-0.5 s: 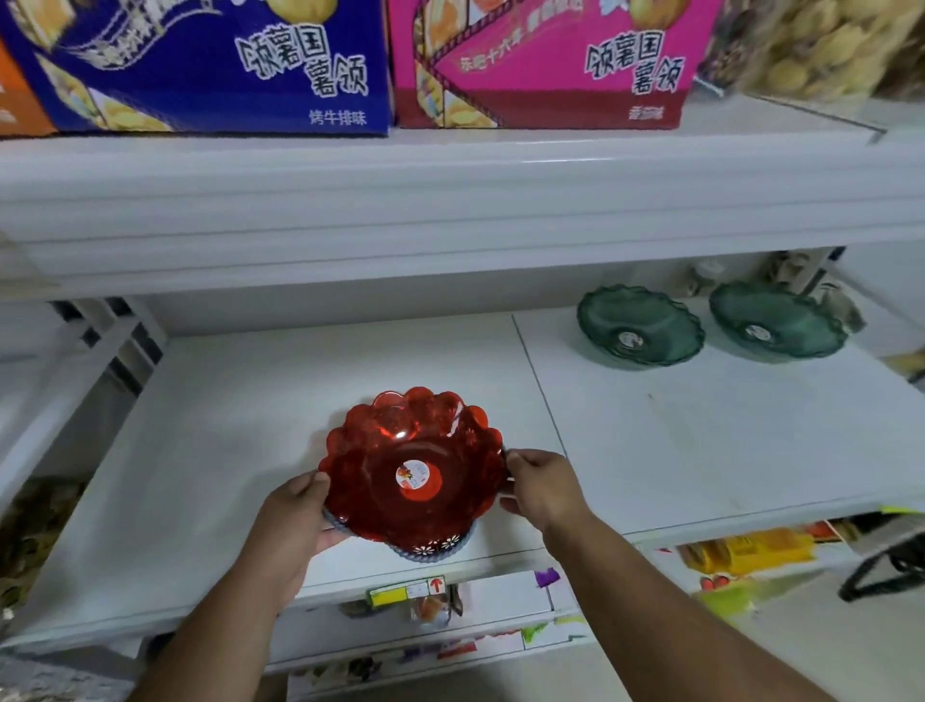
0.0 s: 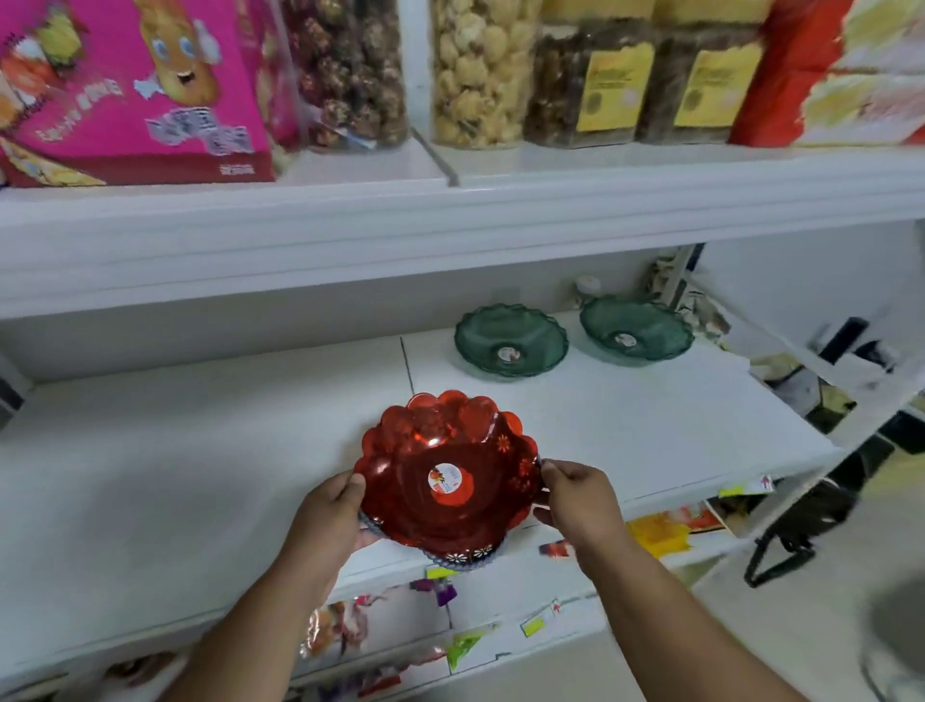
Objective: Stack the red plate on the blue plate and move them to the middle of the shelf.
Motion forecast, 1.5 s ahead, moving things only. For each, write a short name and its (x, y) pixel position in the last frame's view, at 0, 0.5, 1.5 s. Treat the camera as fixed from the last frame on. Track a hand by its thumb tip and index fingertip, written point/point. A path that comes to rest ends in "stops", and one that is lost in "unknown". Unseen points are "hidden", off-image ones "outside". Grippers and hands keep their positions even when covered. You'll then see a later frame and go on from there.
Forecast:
red scalloped plate stacked with blue plate: (448, 478) (580, 467) (583, 446)
left hand: (359, 475)/(386, 473) (498, 460)/(524, 456) (514, 459)/(534, 446)
right hand: (549, 470)/(531, 487) (666, 456)/(651, 469) (658, 432)/(645, 450)

